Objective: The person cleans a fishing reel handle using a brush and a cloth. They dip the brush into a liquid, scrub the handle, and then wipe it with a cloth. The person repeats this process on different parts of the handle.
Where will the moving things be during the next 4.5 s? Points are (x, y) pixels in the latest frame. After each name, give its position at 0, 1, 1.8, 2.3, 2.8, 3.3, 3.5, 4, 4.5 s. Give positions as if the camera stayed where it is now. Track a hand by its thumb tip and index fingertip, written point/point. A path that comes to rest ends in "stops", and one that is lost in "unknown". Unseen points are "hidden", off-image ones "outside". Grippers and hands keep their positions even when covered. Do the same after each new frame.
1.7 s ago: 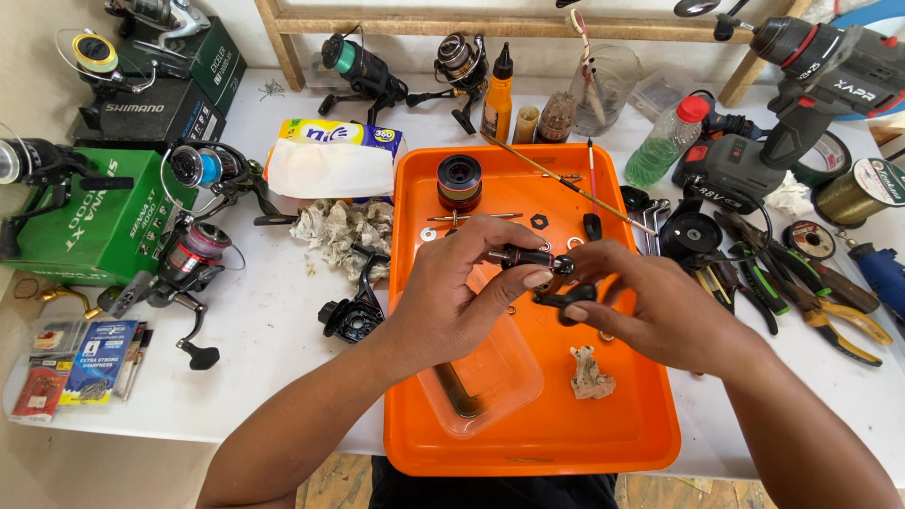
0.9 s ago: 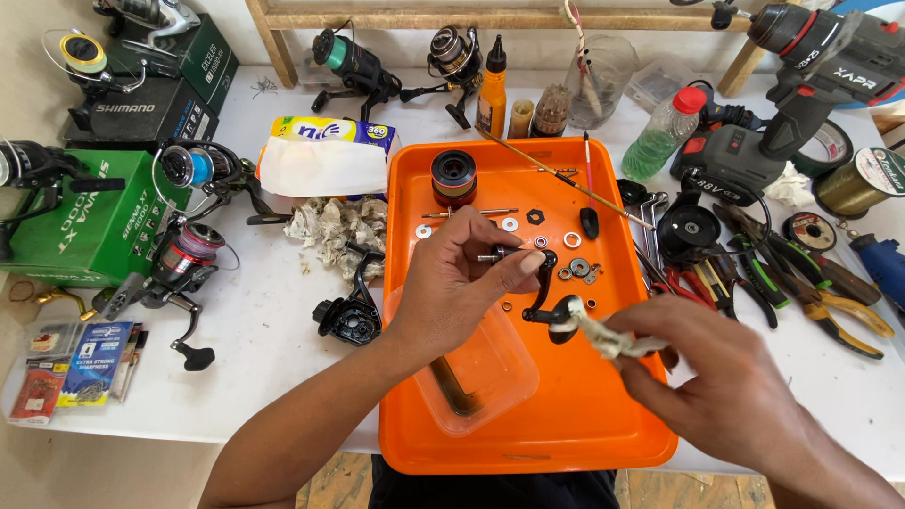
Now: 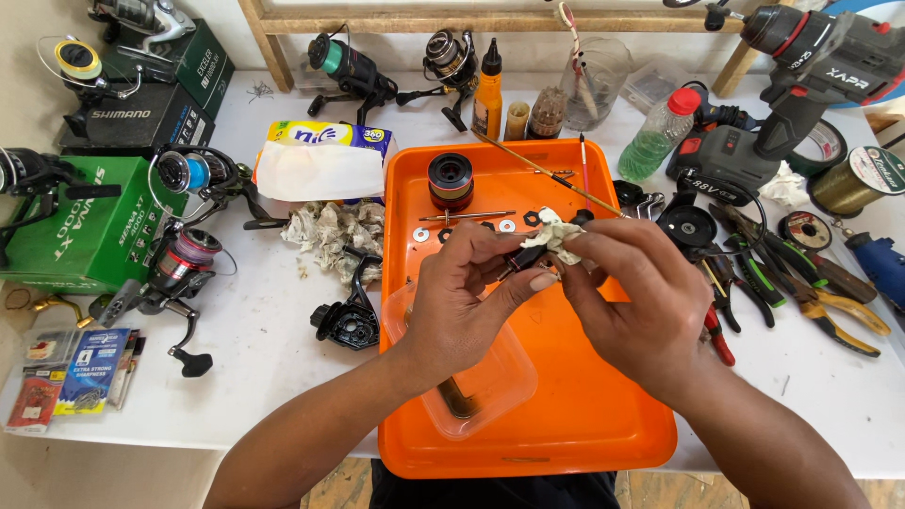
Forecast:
black fishing reel handle: (537, 257) (533, 241) (551, 319) (533, 304) (534, 299) (545, 290) (539, 283) (528, 295) (528, 288)
crumpled stained white cloth: (561, 239) (581, 269) (586, 282) (583, 280) (574, 274) (573, 282) (579, 268) stops
left hand: (540, 280)/(519, 251) (514, 265)/(499, 231) (531, 291)/(540, 268) (531, 281)/(531, 254) (541, 290)/(536, 262) (527, 281)/(520, 253) (530, 277)/(519, 253) (532, 273)/(524, 257) (523, 267)/(519, 246)
right hand: (569, 252)/(572, 244) (591, 279)/(581, 264) (607, 287)/(575, 272) (576, 296)/(581, 268) (549, 311)/(558, 271) (534, 317)/(536, 283) (540, 300)/(544, 263) (549, 294)/(567, 244) (553, 286)/(557, 251)

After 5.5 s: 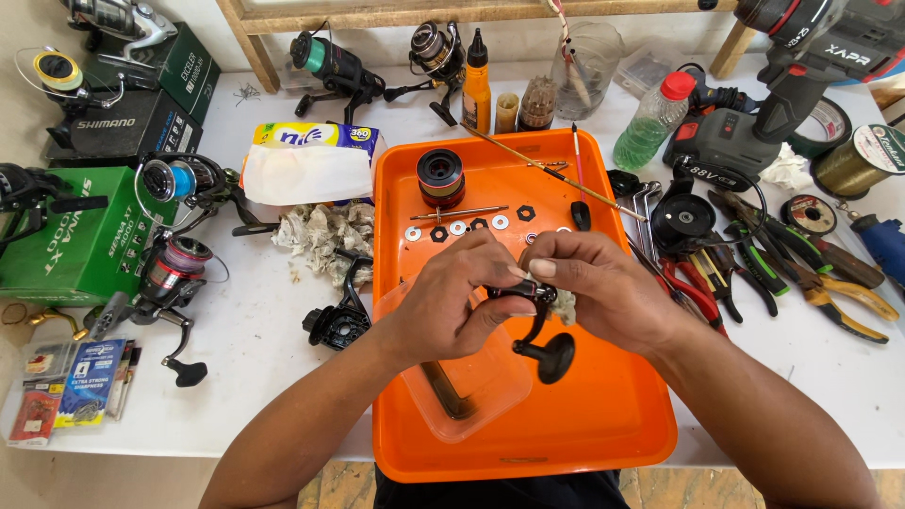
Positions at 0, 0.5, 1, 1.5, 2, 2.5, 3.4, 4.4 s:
black fishing reel handle: (539, 320) (513, 273) (499, 276) (521, 258) (520, 251) (515, 257) (596, 337) (552, 301)
crumpled stained white cloth: (563, 303) (571, 255) (567, 279) (566, 277) (573, 284) (560, 294) (604, 297) (618, 273)
left hand: (529, 301)/(520, 279) (507, 268)/(496, 252) (496, 243)/(473, 248) (506, 253)/(494, 259) (513, 264)/(500, 267) (492, 241)/(494, 253) (537, 293)/(546, 275) (500, 266)/(513, 298)
right hand: (537, 264)/(535, 278) (550, 252)/(544, 254) (533, 280)/(542, 253) (534, 263)/(549, 257) (541, 270)/(555, 268) (523, 278)/(534, 276) (580, 315)/(586, 336) (584, 216)/(597, 288)

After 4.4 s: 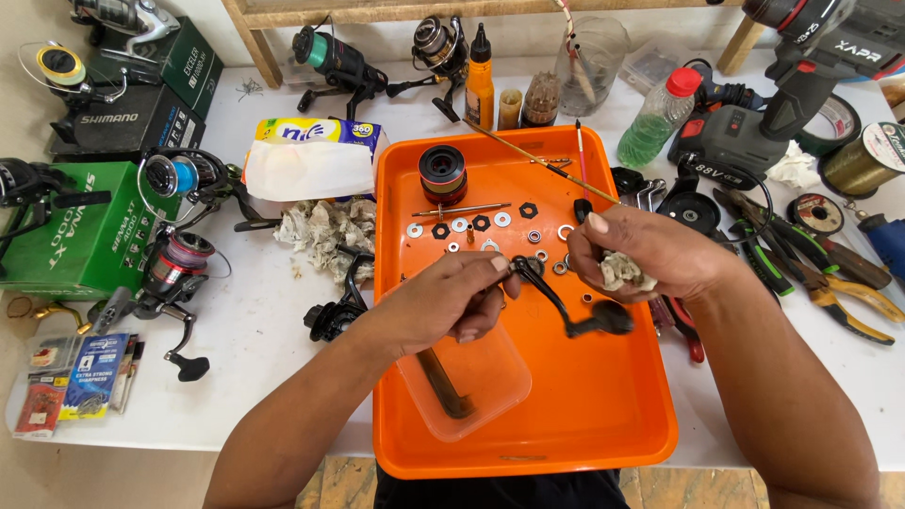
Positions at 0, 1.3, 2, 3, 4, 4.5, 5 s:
black fishing reel handle: (554, 298) (569, 286) (580, 322) (489, 249) (507, 287) (493, 264) (478, 247)
crumpled stained white cloth: (622, 271) (626, 274) (605, 308) (510, 291) (560, 290) (564, 272) (542, 296)
left hand: (503, 263)/(516, 295) (540, 333)/(547, 314) (580, 365)/(595, 337) (508, 258)/(510, 255) (521, 285)/(530, 276) (511, 273)/(513, 268) (501, 260)/(501, 258)
right hand: (588, 213)/(601, 286) (614, 264)/(594, 249) (600, 273)/(527, 267) (511, 300)/(501, 298) (530, 304)/(535, 293) (540, 266)/(546, 249) (514, 292)/(501, 287)

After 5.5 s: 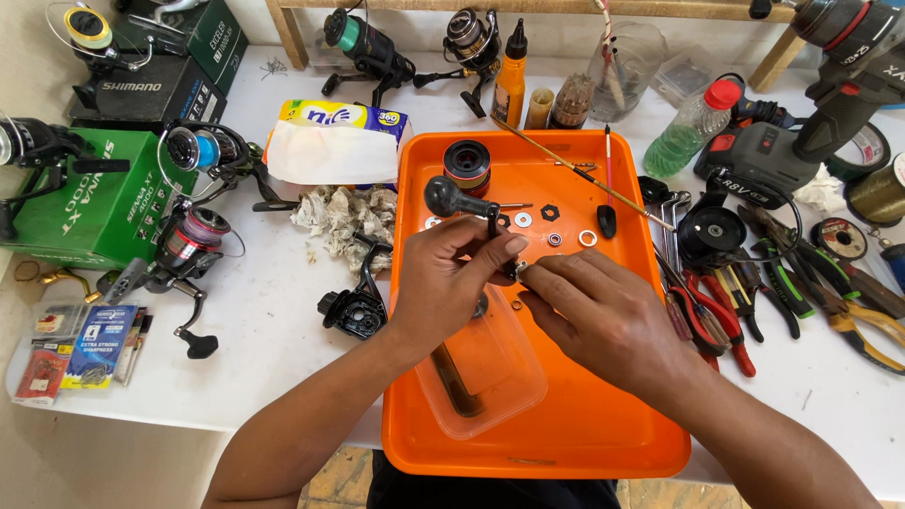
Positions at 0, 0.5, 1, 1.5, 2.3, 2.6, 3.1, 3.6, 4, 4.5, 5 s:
black fishing reel handle: (492, 226) (514, 247) (501, 233) (509, 267) (504, 238) (505, 236) (516, 249) (508, 247) (518, 268) (496, 243) (514, 264)
crumpled stained white cloth: (523, 269) (571, 287) (528, 268) (578, 275) (534, 293) (523, 301) (530, 289) (536, 278) (571, 288) hidden hidden
left hand: (518, 239)/(515, 245) (531, 259)/(531, 264) (521, 244)/(518, 252) (524, 264)/(528, 265) (525, 250)/(519, 264) (528, 246)/(516, 263) (537, 258)/(529, 269) (527, 252)/(522, 258) (526, 274)/(525, 272) (523, 250)/(510, 269) (532, 243)/(531, 271)
right hand: (529, 281)/(519, 280) (536, 294)/(535, 287) (531, 294)/(520, 288) (549, 281)/(546, 272) (542, 299)/(537, 298) (533, 318)/(522, 316) (539, 295)/(533, 295) (532, 285)/(537, 288) (536, 309)/(538, 277) (536, 299)/(526, 289) (534, 317)/(530, 317)

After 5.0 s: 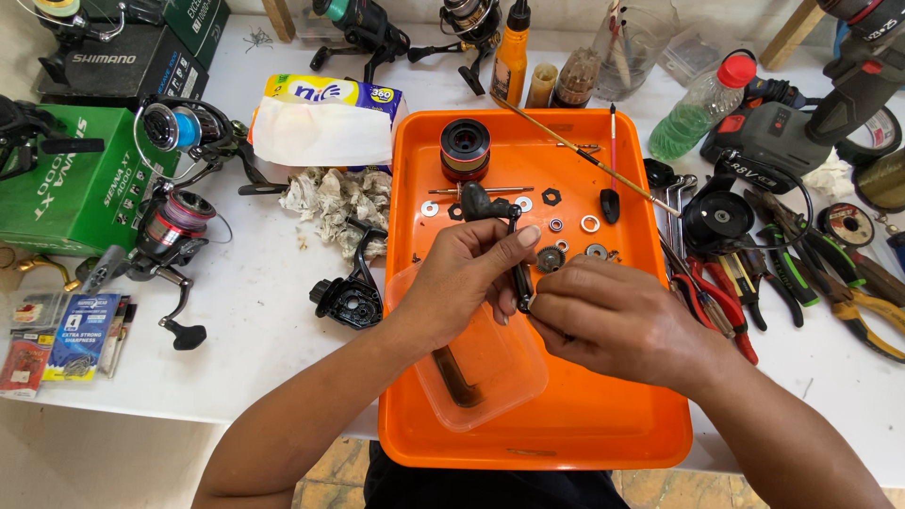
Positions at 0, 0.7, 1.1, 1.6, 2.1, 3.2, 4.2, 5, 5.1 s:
black fishing reel handle: (515, 254) (523, 280) (516, 290) (515, 268) (493, 290) (536, 258) (579, 229) (588, 236) (588, 234)
crumpled stained white cloth: hidden hidden hidden (571, 278) (576, 311) (579, 252) (555, 246) (597, 214) (603, 210)
left hand: (534, 233)/(533, 261) (543, 259)/(537, 288) (547, 265)/(517, 297) (527, 266)/(535, 274) (517, 280)/(537, 278) (542, 258)/(564, 231) (553, 269)/(534, 187) (561, 292)/(557, 234) (561, 290)/(562, 251)
right hand: (536, 311)/(532, 311) (538, 337)/(530, 342) (528, 345)/(520, 344) (540, 296)/(550, 265) (554, 285)/(544, 274) (570, 246)/(581, 227) (558, 262)/(564, 250) (606, 222)/(607, 217) (609, 214)/(612, 208)

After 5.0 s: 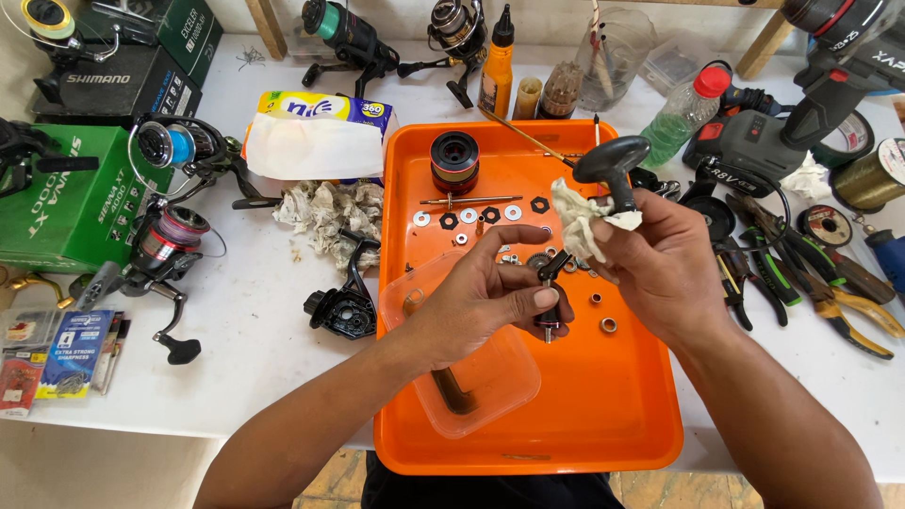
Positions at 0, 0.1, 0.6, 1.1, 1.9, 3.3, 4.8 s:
black fishing reel handle: (577, 243) (577, 242) (575, 245) (578, 246) (489, 249) stops
crumpled stained white cloth: (584, 222) (590, 218) (546, 264) (573, 228) (579, 337) stops
left hand: (551, 298)/(547, 242) (551, 297)/(552, 258) (541, 286)/(526, 241) (551, 274)/(557, 240) (468, 217)/(452, 210) (467, 218)/(449, 217) (466, 223)/(448, 220)
right hand: (594, 230)/(595, 225) (596, 222)/(599, 216) (537, 275)/(538, 251) (589, 229)/(596, 238) (581, 353)/(584, 311) (604, 255)/(592, 200) (593, 264)/(568, 214)

